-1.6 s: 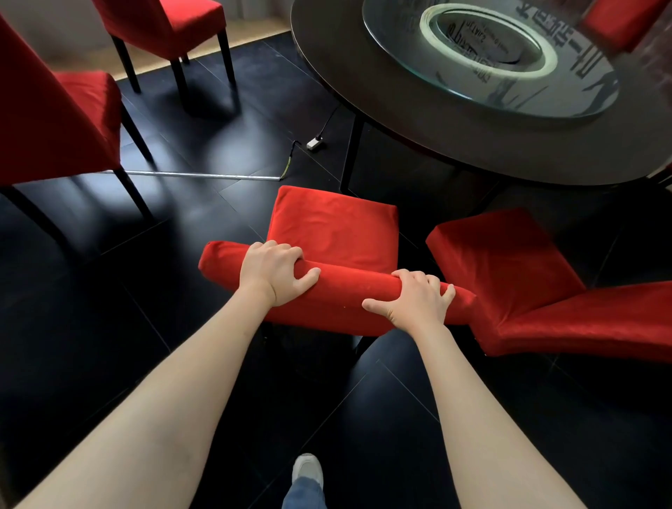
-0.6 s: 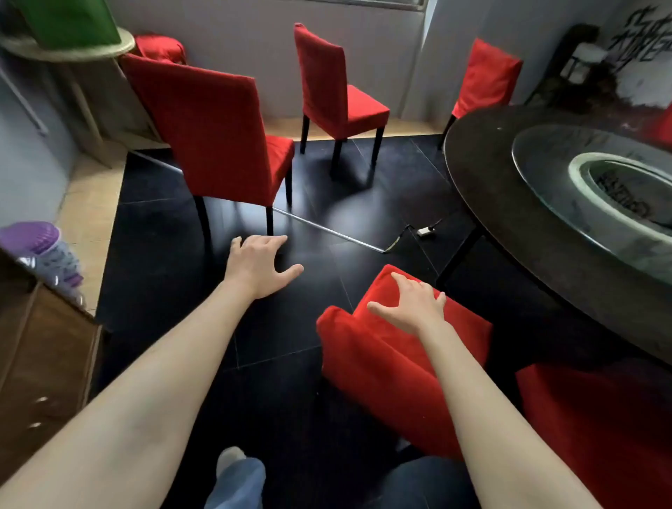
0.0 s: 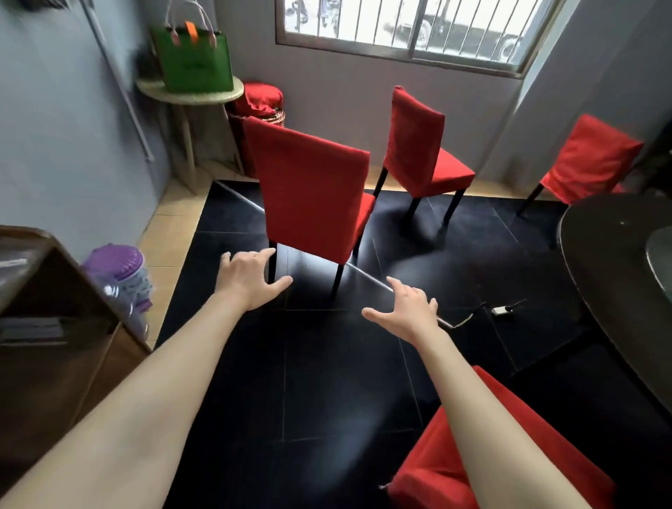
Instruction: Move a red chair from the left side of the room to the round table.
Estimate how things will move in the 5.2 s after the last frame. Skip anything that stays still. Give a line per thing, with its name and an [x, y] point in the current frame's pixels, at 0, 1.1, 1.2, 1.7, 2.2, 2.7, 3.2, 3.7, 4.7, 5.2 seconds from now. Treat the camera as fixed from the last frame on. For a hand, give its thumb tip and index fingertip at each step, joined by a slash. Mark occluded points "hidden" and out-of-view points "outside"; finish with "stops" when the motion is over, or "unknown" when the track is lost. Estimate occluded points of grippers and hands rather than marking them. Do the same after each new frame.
red covered dining chair: [313, 197] [313, 197] [313, 197] [313, 197] [316, 196] [314, 200] [309, 206] [302, 210] stops
left hand: [289, 277]/[270, 248] [270, 153]/[257, 138] [271, 144]/[260, 130] [292, 135]/[289, 124] [301, 136]/[299, 132] [296, 136]/[295, 142] [280, 145]/[281, 151] [265, 149]/[268, 152] [274, 135]/[277, 148] [274, 142]/[277, 150]
right hand: [363, 307]/[389, 273] [312, 164]/[326, 139] [310, 159]/[324, 136] [313, 155]/[333, 139] [313, 159]/[336, 151] [304, 160]/[330, 158] [285, 171]/[313, 173] [261, 174]/[290, 179] [270, 164]/[302, 175] [266, 166]/[296, 176]

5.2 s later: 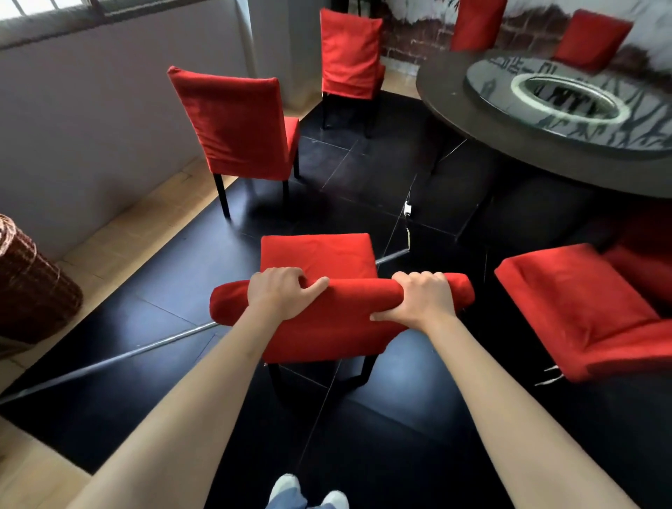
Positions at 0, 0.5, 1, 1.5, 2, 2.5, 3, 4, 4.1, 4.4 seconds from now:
red covered dining chair: [331, 302] [333, 313] [337, 328] [337, 327] [335, 328] [333, 338] [340, 314] [364, 282] stops
left hand: [325, 277]/[301, 281] [323, 291]/[302, 291] [311, 296]/[295, 297] [303, 299]/[291, 296] [306, 302]/[291, 298] [295, 311]/[284, 302] [308, 273]/[297, 270] [347, 231]/[329, 236] stops
right hand: [367, 315]/[395, 285] [362, 340]/[399, 312] [343, 365]/[394, 348] [344, 362]/[394, 349] [343, 364]/[393, 346] [334, 375]/[390, 364] [336, 335]/[389, 328] [372, 284]/[416, 277] stops

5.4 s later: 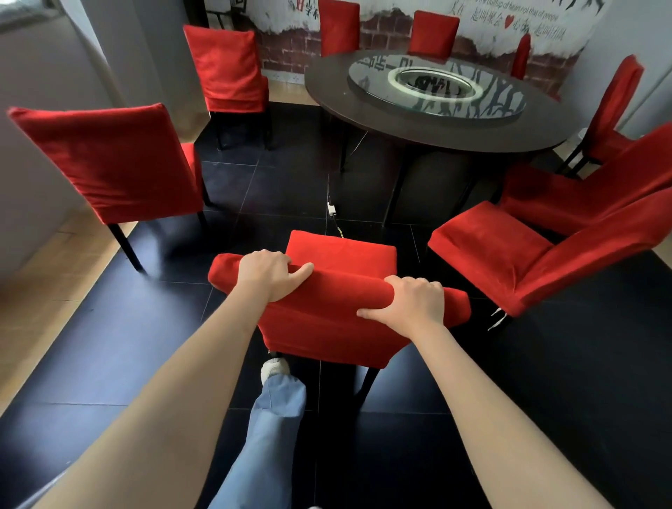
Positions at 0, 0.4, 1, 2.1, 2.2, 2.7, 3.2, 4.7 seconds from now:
red covered dining chair: [334, 300] [333, 285] [331, 251] [337, 213] [339, 209] [338, 198] [146, 109] [146, 109]
left hand: [310, 263]/[284, 266] [305, 235]/[280, 237] [307, 195]/[293, 195] [320, 156]/[308, 165] [322, 153]/[309, 163] [323, 145]/[310, 159] [306, 144]/[293, 146] [85, 112]/[61, 101]
right hand: [354, 310]/[387, 286] [346, 278]/[380, 266] [342, 228]/[373, 222] [350, 187]/[377, 182] [350, 183]/[377, 179] [349, 174]/[376, 171] [340, 160]/[355, 147] [119, 101]/[122, 79]

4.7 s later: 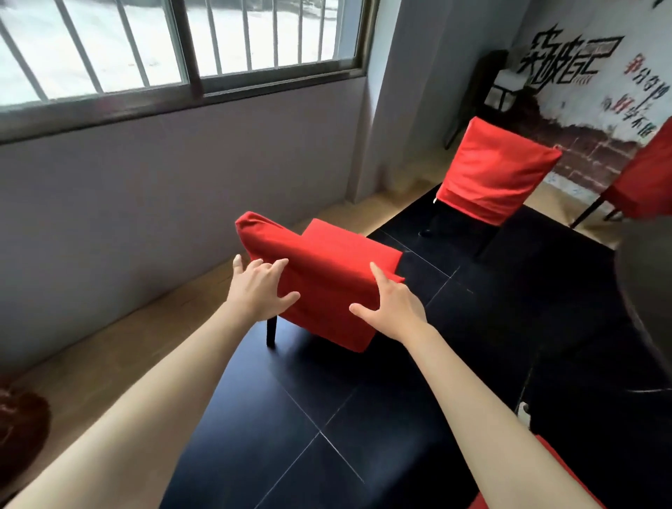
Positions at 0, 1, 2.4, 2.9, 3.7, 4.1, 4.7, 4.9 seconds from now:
red covered dining chair: [323, 283] [332, 279] [329, 295] [326, 301] [324, 305] [328, 296] [328, 283] [325, 284]
left hand: [299, 290]/[284, 255] [313, 254]/[313, 242] [297, 256]/[296, 254] [284, 255]/[289, 256] [279, 254]/[277, 256] [286, 240]/[284, 241] [285, 217]/[290, 224] [280, 217]/[288, 224]
right hand: [349, 303]/[374, 259] [330, 270]/[356, 250] [299, 277]/[337, 286] [284, 283]/[324, 297] [274, 280]/[316, 303] [278, 266]/[318, 290] [276, 240]/[308, 270] [269, 239]/[297, 270]

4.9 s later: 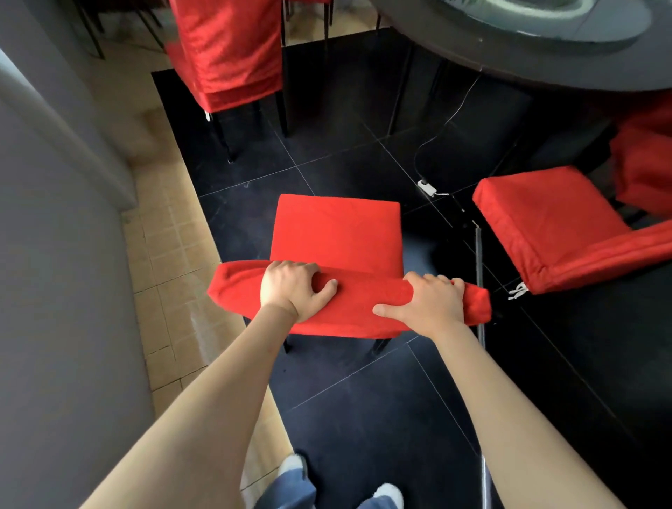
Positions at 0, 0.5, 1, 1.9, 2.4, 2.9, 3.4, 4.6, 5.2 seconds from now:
red covered dining chair: [342, 275] [343, 277] [331, 247] [301, 207] [294, 206] [285, 203] [307, 185] [371, 125] [379, 118]
left hand: [333, 279]/[313, 278] [329, 280]/[309, 277] [307, 242]/[292, 238] [279, 197]/[273, 199] [274, 199]/[275, 201] [269, 195]/[275, 198] [295, 173]/[296, 178] [359, 109]/[353, 121] [365, 111]/[358, 110]
right hand: [373, 305]/[406, 286] [368, 309]/[404, 286] [341, 273]/[382, 263] [302, 229]/[349, 228] [298, 235]/[343, 240] [290, 232]/[342, 236] [313, 206]/[362, 214] [376, 136]/[412, 150] [383, 125]/[416, 130]

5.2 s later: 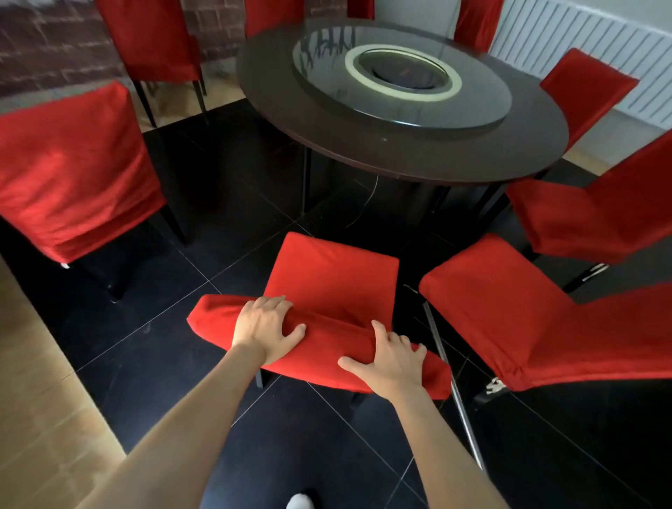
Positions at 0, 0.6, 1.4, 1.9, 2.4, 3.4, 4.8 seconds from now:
red covered dining chair: [76, 176] [76, 176] [76, 176] [76, 176] [73, 169] [83, 175] [99, 192]
left hand: [304, 322]/[290, 304] [162, 253]/[134, 227] outside [3, 113]/outside [27, 116]/[3, 123] [22, 120]/[8, 133] outside/[3, 149]
right hand: [340, 356]/[374, 321] [239, 265]/[263, 222] [73, 151]/[98, 122] [60, 107]/[67, 80] [75, 114]/[75, 97] [71, 127]/[94, 119] [31, 160]/[90, 158]

